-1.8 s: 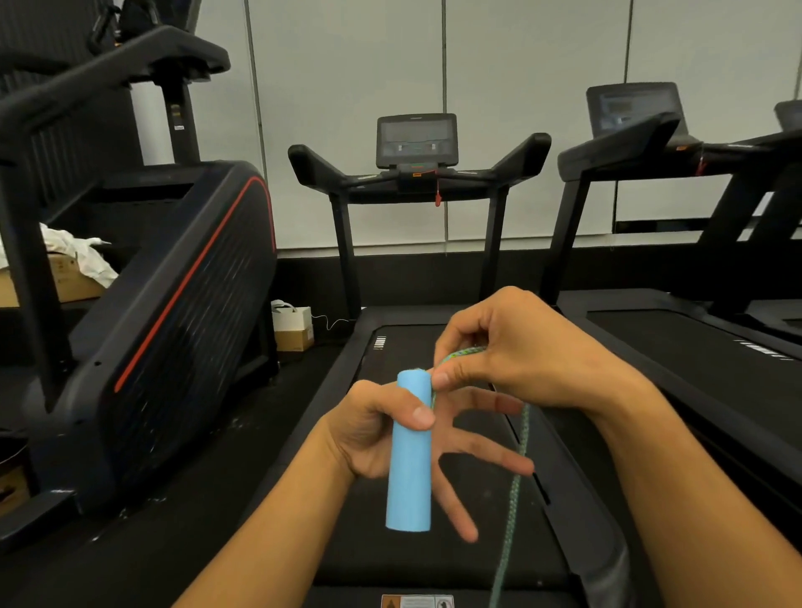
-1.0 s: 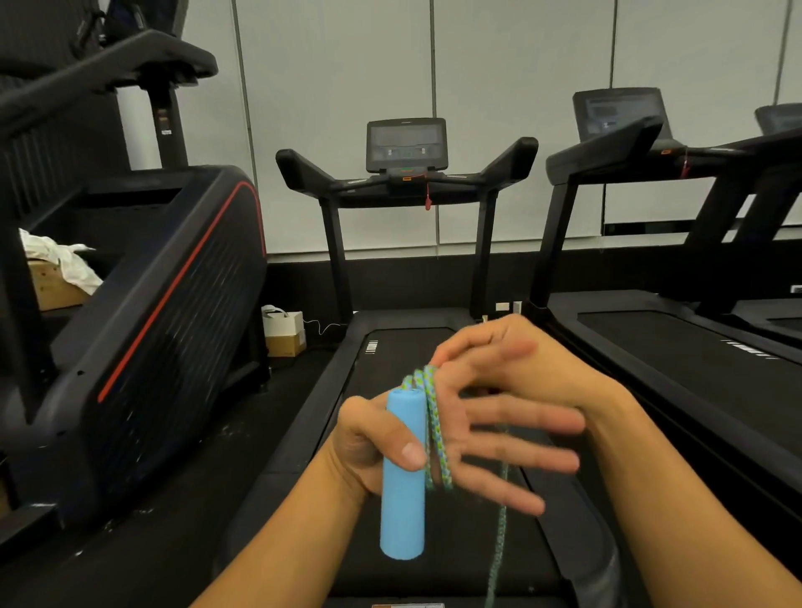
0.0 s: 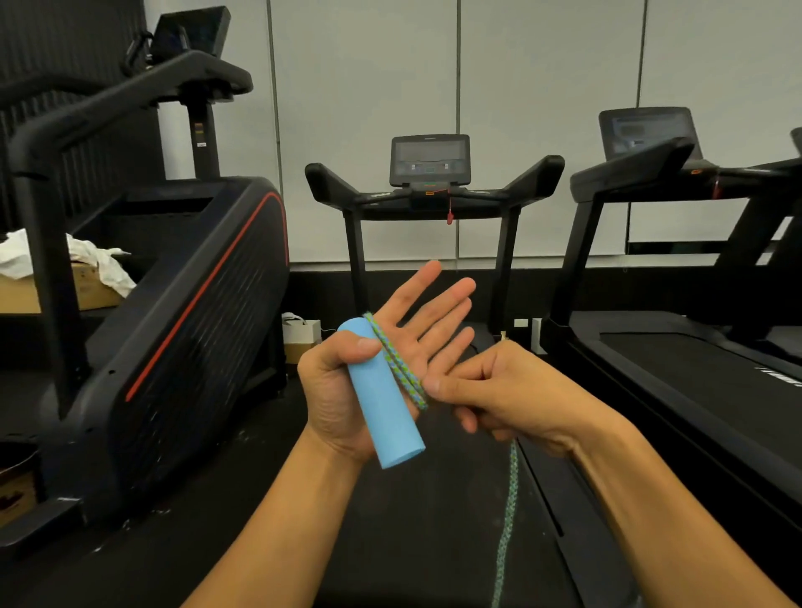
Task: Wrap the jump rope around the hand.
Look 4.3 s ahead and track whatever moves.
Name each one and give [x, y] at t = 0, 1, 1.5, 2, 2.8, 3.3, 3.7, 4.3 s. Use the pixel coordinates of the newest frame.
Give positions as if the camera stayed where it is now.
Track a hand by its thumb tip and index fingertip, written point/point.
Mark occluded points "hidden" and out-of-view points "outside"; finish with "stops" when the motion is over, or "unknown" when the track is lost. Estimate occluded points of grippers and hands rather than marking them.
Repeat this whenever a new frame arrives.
green jump rope with blue handles: [392, 374] [410, 392] [453, 430] [438, 387] [434, 405] [456, 422] [421, 372] [401, 367]
left hand: [411, 350]/[448, 280] [431, 385]/[485, 294] unknown
right hand: [420, 379]/[458, 429] [447, 415]/[456, 424] [471, 376]/[470, 369] [464, 386]/[443, 398] [451, 383]/[456, 383] [455, 368]/[454, 369] [452, 384]/[454, 408] [438, 405]/[430, 419]

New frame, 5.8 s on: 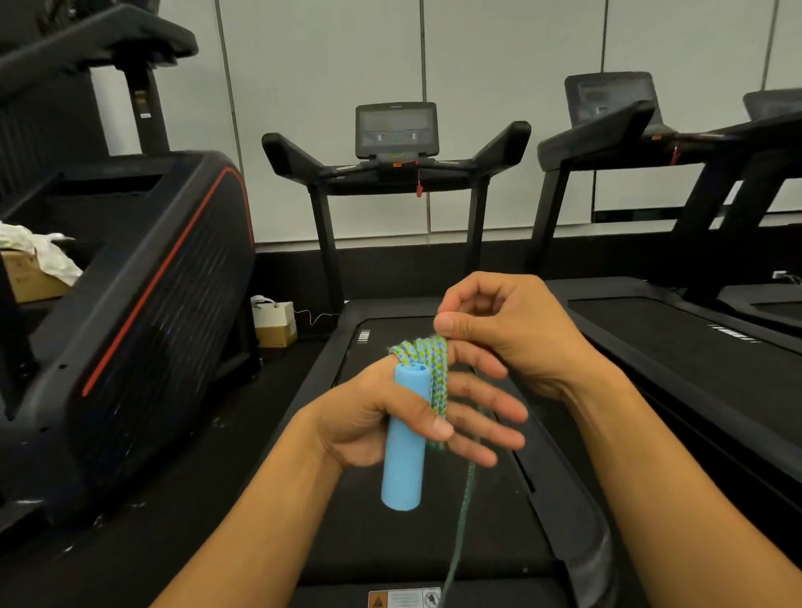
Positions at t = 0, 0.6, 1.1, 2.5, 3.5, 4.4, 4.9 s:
green jump rope with blue handles: [427, 382] [368, 341] [379, 355] [404, 359] [382, 351] [434, 398] [438, 394]
left hand: [458, 429]/[505, 371] [385, 354]/[387, 251] [398, 408]/[429, 308] [439, 381]/[446, 273] [397, 332]/[423, 271] [466, 388]/[510, 373] [468, 393]/[477, 404]
right hand: [430, 322]/[436, 312] [401, 355]/[393, 367] [432, 365]/[418, 351] [430, 368]/[405, 369] [437, 388]/[431, 395] [441, 314]/[453, 309] [452, 320]/[462, 306]

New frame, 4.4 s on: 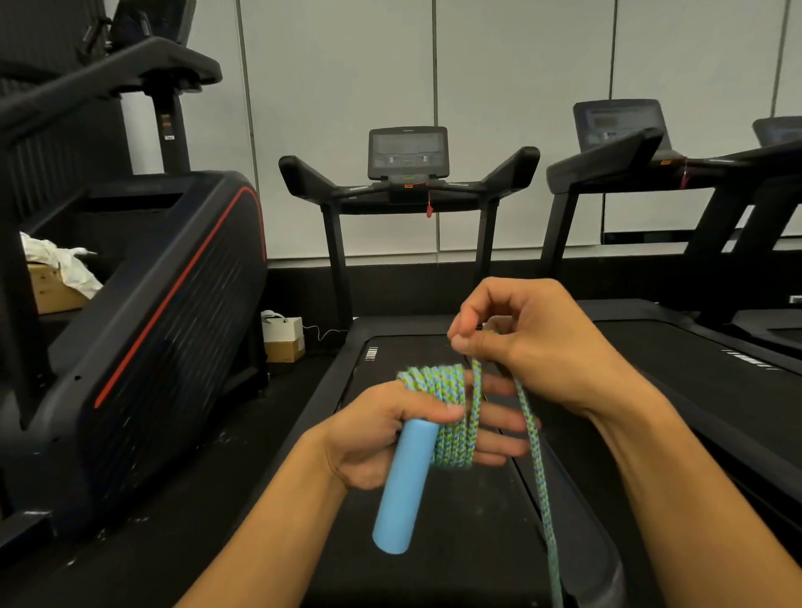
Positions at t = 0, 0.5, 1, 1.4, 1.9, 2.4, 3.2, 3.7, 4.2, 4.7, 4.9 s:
green jump rope with blue handles: [442, 424] [445, 419] [438, 406] [439, 395] [410, 362] [391, 369] [381, 346] [394, 375] [399, 399] [394, 420] [400, 413]
left hand: [474, 415]/[518, 400] [476, 419]/[484, 431] [465, 381]/[503, 340] [472, 378]/[476, 289] [438, 346]/[446, 274] [427, 365]/[411, 254] [413, 365]/[404, 262] [421, 402]/[451, 313] [426, 417]/[464, 383] [431, 411]/[483, 375] [426, 395]/[484, 356]
right hand: [450, 340]/[461, 336] [461, 345]/[471, 332] [450, 332]/[435, 339] [451, 324]/[427, 323] [441, 353]/[425, 352] [421, 361]/[399, 350] [428, 374]/[424, 390] [433, 387]/[442, 401] [434, 372]/[430, 369] [443, 358]/[426, 346] [440, 332]/[420, 331]

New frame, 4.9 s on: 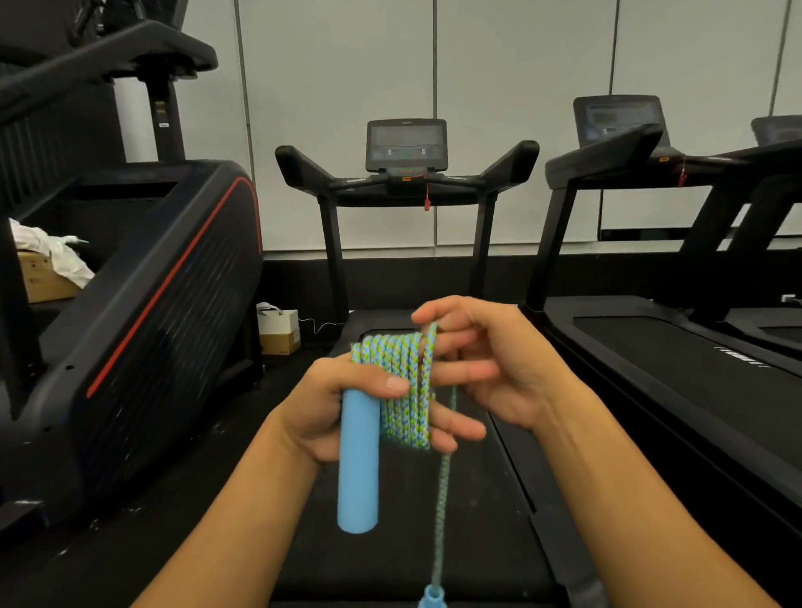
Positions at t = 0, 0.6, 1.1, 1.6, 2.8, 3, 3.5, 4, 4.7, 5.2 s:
green jump rope with blue handles: [396, 404] [410, 367] [403, 354] [395, 349] [388, 344] [382, 344] [390, 349] [391, 346] [386, 336] [381, 343]
left hand: [423, 385]/[481, 347] [420, 329]/[463, 299] [415, 316]/[444, 272] [416, 325]/[422, 260] [412, 334]/[396, 262] [419, 346]/[399, 257] [372, 292]/[411, 273] [412, 317]/[421, 302] [422, 336]/[400, 250] [391, 310]/[404, 270]
right hand: [437, 323]/[417, 322] [464, 269]/[389, 311] [438, 307]/[394, 320] [434, 321]/[440, 348] [422, 325]/[411, 353] [423, 330]/[406, 343] [423, 337]/[407, 331] [428, 334]/[416, 343] [417, 344]/[414, 356] [407, 341]/[409, 370]

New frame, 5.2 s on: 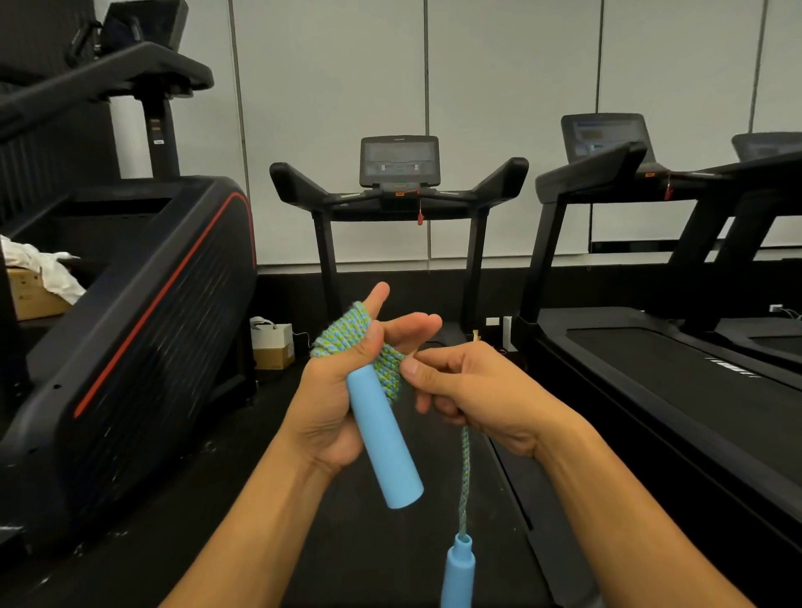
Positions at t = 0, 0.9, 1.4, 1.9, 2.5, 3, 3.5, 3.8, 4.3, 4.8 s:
green jump rope with blue handles: [372, 364] [375, 363] [386, 408] [397, 413] [413, 425] [433, 435] [403, 391] [379, 372] [379, 362] [388, 362]
left hand: [381, 331]/[394, 290] [406, 380]/[395, 303] [420, 419]/[433, 406] [436, 420]/[471, 371] [452, 437]/[493, 409] [469, 455]/[522, 386] [437, 381]/[453, 298] [401, 355]/[415, 290] [402, 360]/[399, 293] [370, 314]/[399, 296]
right hand: [398, 361]/[400, 390] [409, 378]/[418, 413] [413, 417]/[432, 424] [429, 351]/[427, 355] [430, 352]/[424, 355] [451, 338]/[451, 342] [432, 350]/[414, 349] [424, 355]/[408, 357] [402, 335]/[398, 362] [356, 352]/[375, 325]

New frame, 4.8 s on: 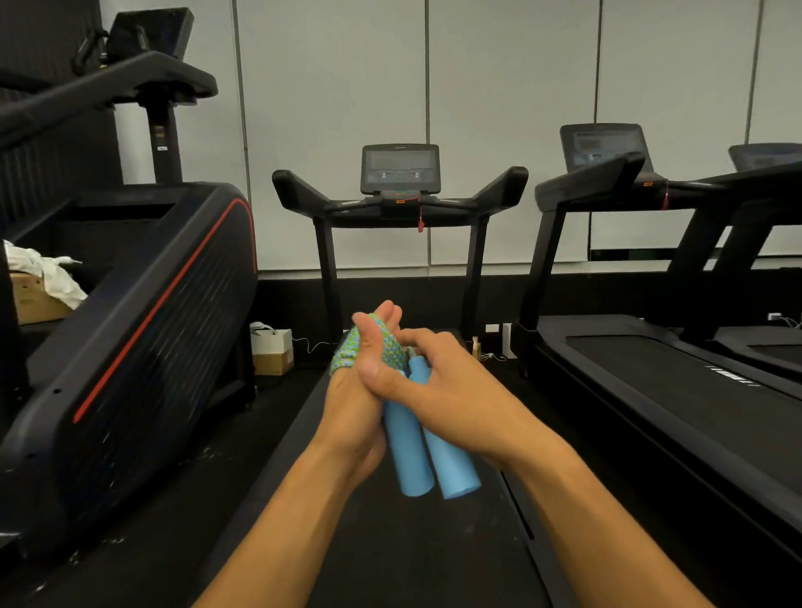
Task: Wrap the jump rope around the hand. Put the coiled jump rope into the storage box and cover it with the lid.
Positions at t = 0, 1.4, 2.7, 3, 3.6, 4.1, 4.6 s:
green jump rope with blue handles: [392, 370] [415, 390] [462, 375] [474, 392] [426, 483] outside outside
left hand: [375, 323]/[402, 304] [371, 314]/[453, 352] [450, 322]/[472, 348] [456, 341]/[479, 370] [421, 454]/[429, 460] outside outside
right hand: [361, 360]/[379, 332] [387, 387]/[402, 357] [456, 336]/[460, 345] [474, 348]/[477, 378] [422, 441]/[418, 450] [324, 575]/[316, 587] outside

